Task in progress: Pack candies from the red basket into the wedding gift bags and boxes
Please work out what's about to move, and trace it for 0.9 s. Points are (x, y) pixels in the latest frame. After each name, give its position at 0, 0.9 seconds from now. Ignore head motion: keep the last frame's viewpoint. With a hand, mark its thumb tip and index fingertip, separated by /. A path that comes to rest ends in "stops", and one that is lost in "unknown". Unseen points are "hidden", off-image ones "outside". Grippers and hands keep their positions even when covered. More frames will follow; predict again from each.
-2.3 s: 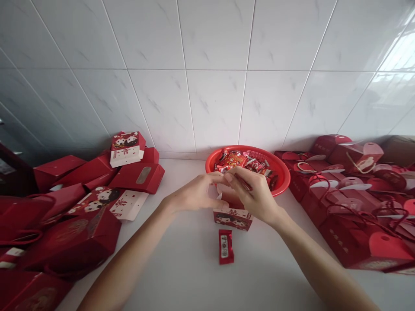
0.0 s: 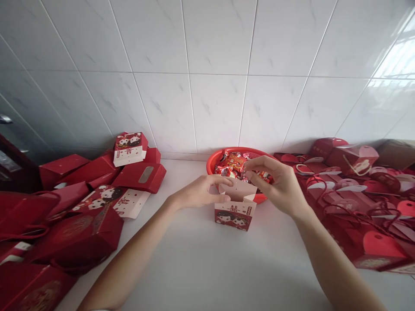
small wedding gift box with cartoon couple: (235, 208) (247, 209)
left hand: (232, 200)/(234, 187) (230, 185)/(232, 181)

